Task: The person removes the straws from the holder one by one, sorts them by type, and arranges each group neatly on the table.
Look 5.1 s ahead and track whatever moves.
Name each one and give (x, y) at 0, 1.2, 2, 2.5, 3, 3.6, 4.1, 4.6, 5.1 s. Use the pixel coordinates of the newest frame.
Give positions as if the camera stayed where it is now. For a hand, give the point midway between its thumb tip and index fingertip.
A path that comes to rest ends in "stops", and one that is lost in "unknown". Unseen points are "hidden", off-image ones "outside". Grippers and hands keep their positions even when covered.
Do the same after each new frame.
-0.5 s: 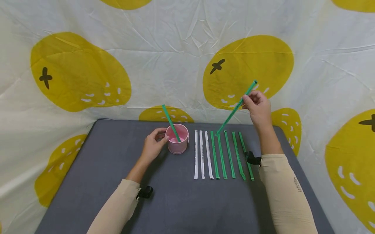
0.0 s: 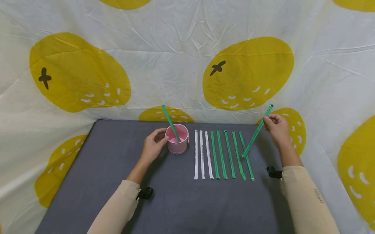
green wrapped straw: (257, 131) (261, 154) (255, 156) stops
right hand: (269, 117) (262, 139) (258, 142) (258, 141) (256, 141) (256, 141) (258, 144) (241, 132) (208, 122)

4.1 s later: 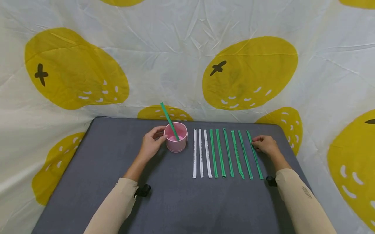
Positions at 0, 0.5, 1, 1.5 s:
right hand: (257, 142) (241, 130) (207, 120) (181, 115)

